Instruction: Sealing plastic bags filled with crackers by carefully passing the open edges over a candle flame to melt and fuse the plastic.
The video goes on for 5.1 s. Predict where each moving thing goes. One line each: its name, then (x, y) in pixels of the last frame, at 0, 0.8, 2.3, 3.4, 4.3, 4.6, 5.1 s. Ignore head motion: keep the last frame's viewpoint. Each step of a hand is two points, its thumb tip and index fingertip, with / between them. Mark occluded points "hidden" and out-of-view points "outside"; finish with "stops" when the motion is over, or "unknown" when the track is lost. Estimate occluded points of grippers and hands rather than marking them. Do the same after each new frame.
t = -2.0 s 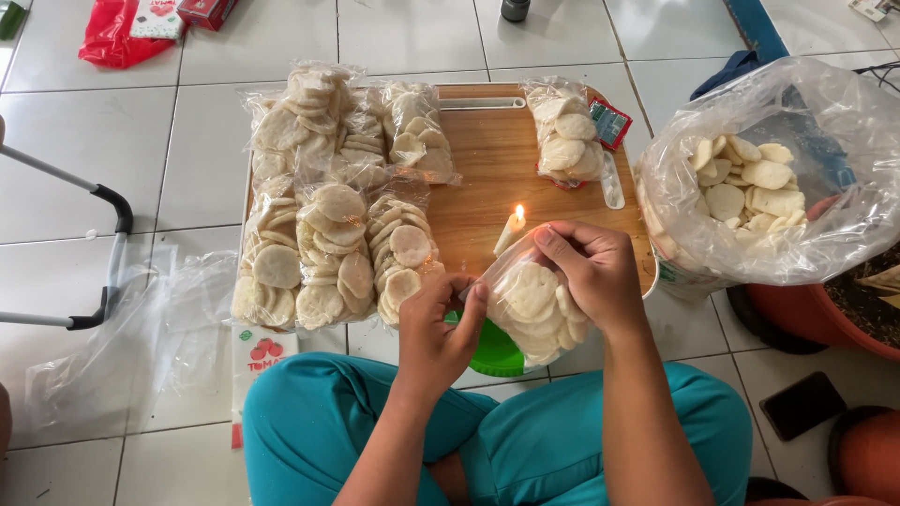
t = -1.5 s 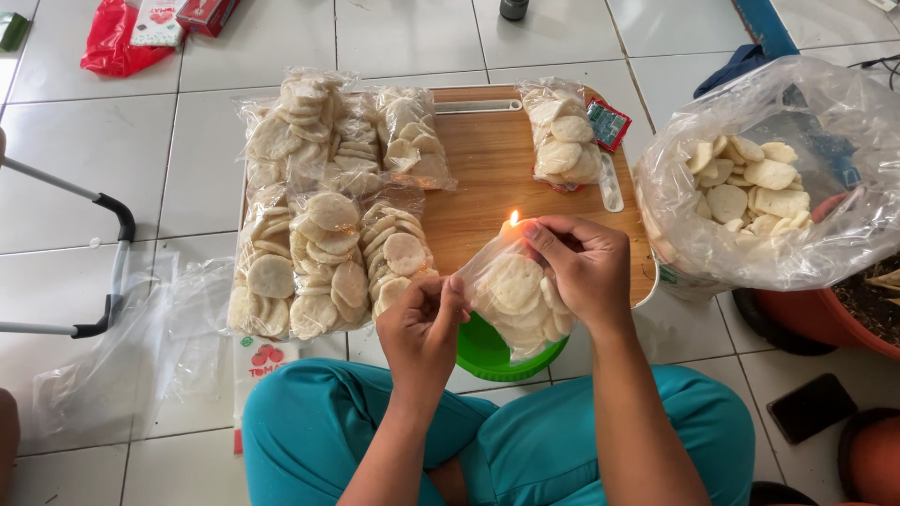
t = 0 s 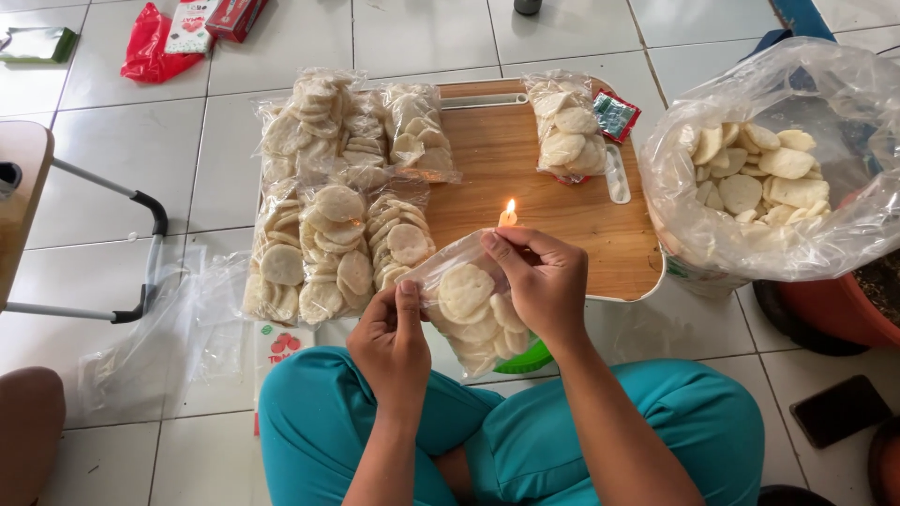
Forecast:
small clear bag of crackers: (472, 308) (559, 270) (549, 285) (522, 347) (517, 317) (517, 306) (529, 282)
left hand: (404, 282)/(425, 290) (505, 221)/(512, 239) (465, 244)/(489, 250) (497, 298)/(509, 312) (456, 308)/(469, 307) (455, 301)/(468, 308) (473, 269)/(482, 279)
right hand: (487, 234)/(492, 236) (596, 202)/(596, 209) (583, 244)/(579, 247) (530, 294)/(526, 296) (507, 246)/(501, 264) (508, 238)/(506, 258) (538, 216)/(530, 230)

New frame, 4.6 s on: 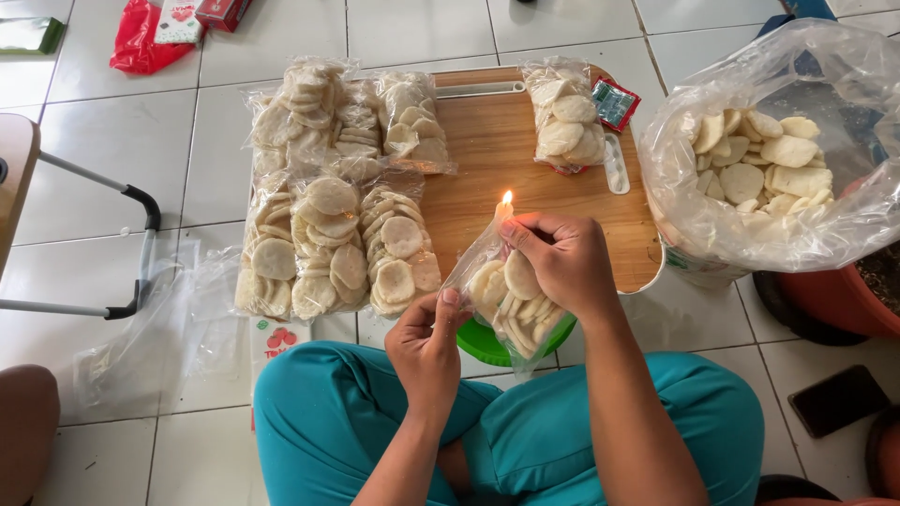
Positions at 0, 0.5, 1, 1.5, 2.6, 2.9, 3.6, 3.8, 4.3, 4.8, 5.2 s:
small clear bag of crackers: (513, 295) (528, 267) (560, 248) (574, 247) (486, 286) (520, 271) (584, 308) (563, 363) (609, 436) (661, 195) (497, 110)
left hand: (450, 291)/(463, 297) (468, 258)/(478, 267) (492, 217)/(503, 233) (505, 207)/(514, 229) (417, 254)/(430, 268) (449, 232)/(460, 249) (494, 286)/(483, 270) (544, 318)/(533, 287) (526, 395)/(522, 388) (514, 363)/(514, 442) (522, 357)/(511, 432)
right hand: (504, 225)/(501, 245) (535, 201)/(527, 217) (586, 182)/(575, 196) (601, 180)/(592, 193) (498, 205)/(494, 220) (540, 196)/(531, 209) (568, 254)/(568, 268) (530, 311)/(534, 325) (599, 365)/(586, 357) (723, 88)/(718, 81) (528, 43)/(524, 63)

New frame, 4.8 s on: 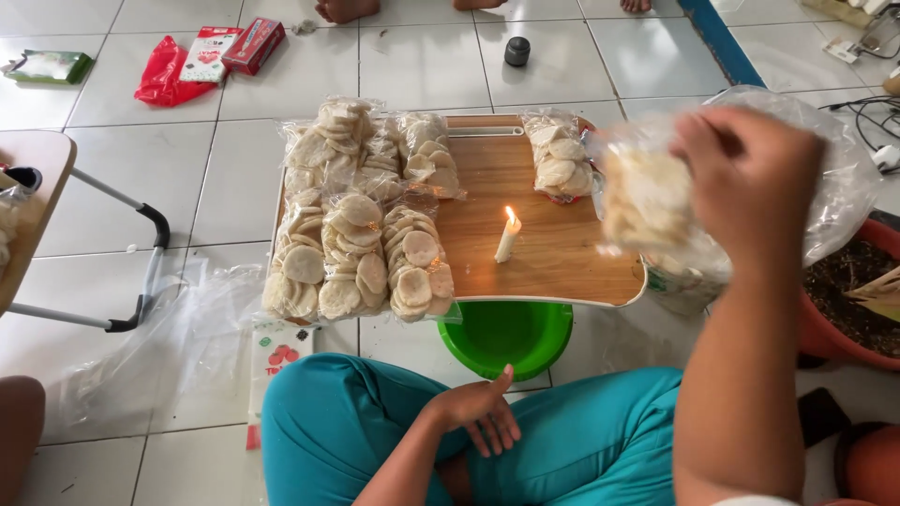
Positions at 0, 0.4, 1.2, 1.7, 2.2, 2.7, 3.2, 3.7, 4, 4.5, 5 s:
small clear bag of crackers: (647, 194) (508, 139) (502, 147) stops
small clear bag of crackers: (427, 155) (427, 155) (427, 157) (437, 158) (474, 10) (614, 130) (540, 340) (502, 333) (492, 335) (495, 327) (498, 312)
left hand: (512, 364)/(512, 439) (517, 364)/(507, 435) (529, 381)/(510, 440) (531, 386)/(511, 438) (528, 384)/(511, 437) (534, 411)/(514, 446) (509, 355)/(481, 278) (471, 308)/(478, 295) (482, 301)/(492, 293) (510, 316)/(508, 286) (498, 287)/(498, 288)
right hand: (688, 121)/(683, 116) (530, 89)/(526, 104) (473, 171)/(399, 133) (447, 136)/(416, 145) (466, 50)/outside (592, 183)/(620, 87) (518, 386)/(536, 302) (499, 373)/(501, 300) (512, 318)/(509, 301) (514, 293)/(514, 292) (513, 287)/(518, 291)

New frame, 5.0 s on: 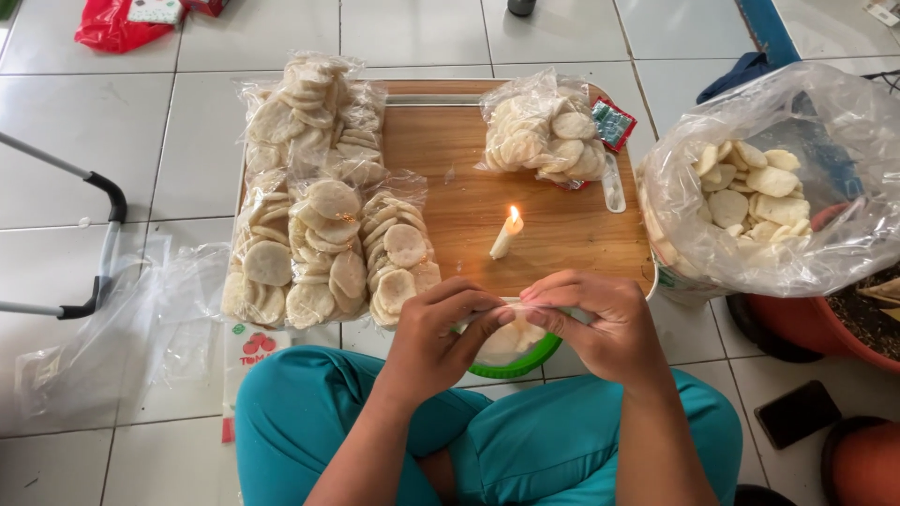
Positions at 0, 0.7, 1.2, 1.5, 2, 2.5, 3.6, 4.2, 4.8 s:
small clear bag of crackers: (508, 335) (512, 313) (507, 300) (505, 296) (506, 302) (489, 304) (527, 307) (524, 307) (535, 292)
left hand: (510, 313)/(509, 313) (469, 262)/(475, 297) (475, 251)/(486, 272) (469, 245)/(483, 274) (459, 246)/(474, 277) (435, 256)/(454, 292) (458, 274)/(478, 306) (458, 273)/(472, 305) (479, 264)/(485, 251)
right hand: (526, 310)/(531, 314) (547, 259)/(541, 268) (550, 251)/(540, 262) (546, 247)/(537, 259) (539, 235)/(538, 242) (529, 269)/(521, 274) (526, 231)/(527, 257) (522, 231)/(524, 257) (554, 211)/(548, 230)

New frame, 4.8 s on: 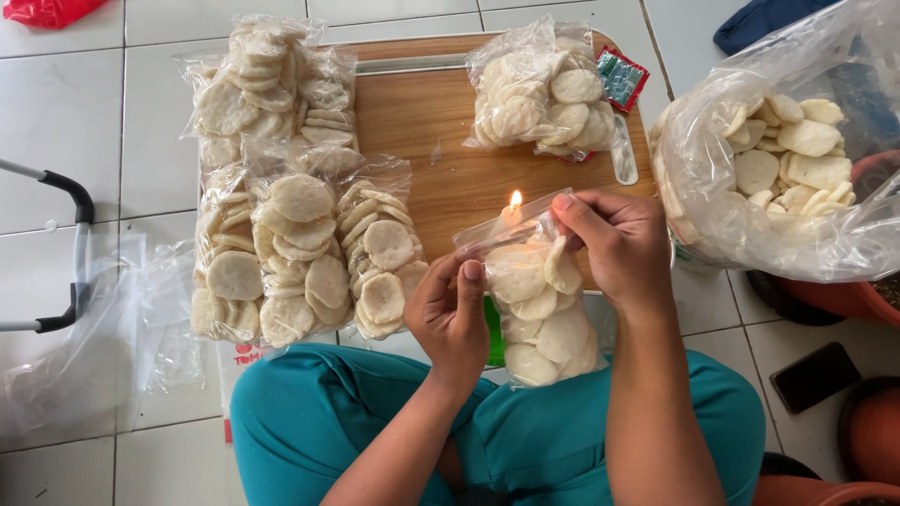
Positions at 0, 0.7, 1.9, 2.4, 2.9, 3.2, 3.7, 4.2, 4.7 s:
small clear bag of crackers: (539, 295) (571, 301) (555, 459) (529, 461) (485, 403) (508, 426) (517, 420) (519, 392) (506, 347)
left hand: (473, 266)/(479, 248) (533, 285)/(510, 238) (526, 418)/(552, 371) (503, 448)/(504, 436) (466, 407)/(449, 407) (460, 412)/(460, 400) outside (445, 425)/(438, 299) (455, 303)/(487, 310)
right hand: (561, 198)/(554, 220) (631, 205)/(620, 222) (557, 389)/(558, 395) (505, 364)/(507, 373) (559, 394)/(531, 357) (592, 374)/(579, 360) (596, 385)/(583, 382) (594, 327)/(580, 320) (546, 289)/(534, 275)

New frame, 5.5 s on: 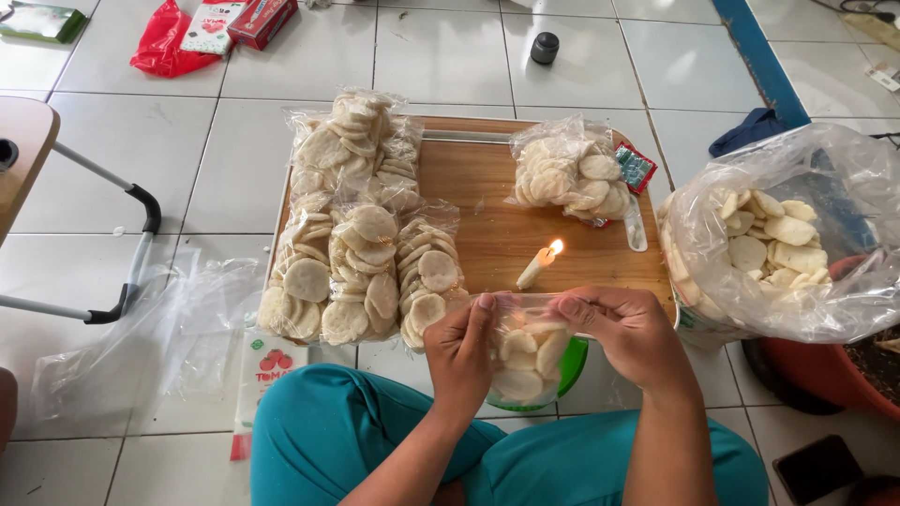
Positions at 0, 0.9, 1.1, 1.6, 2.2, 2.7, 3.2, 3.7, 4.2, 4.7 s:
small clear bag of crackers: (529, 350) (535, 342) (543, 340) (542, 337) (550, 324) (578, 312) (622, 324) (575, 328) (559, 347) (569, 323)
left hand: (484, 298)/(513, 304) (499, 291)/(521, 301) (501, 290)/(526, 297) (498, 292)/(521, 293) (505, 297)/(515, 290) (548, 314)/(530, 280) (595, 366)/(584, 300) (564, 344)/(536, 303) (549, 366)/(521, 343) (553, 347)/(524, 306)
right hand: (568, 297)/(557, 306) (567, 274)/(554, 290) (569, 264)/(557, 280) (563, 256)/(550, 273) (568, 244)/(557, 262) (623, 239)/(607, 257) (671, 254)/(658, 253) (609, 246)/(593, 257) (561, 259)/(547, 272) (590, 242)/(578, 252)

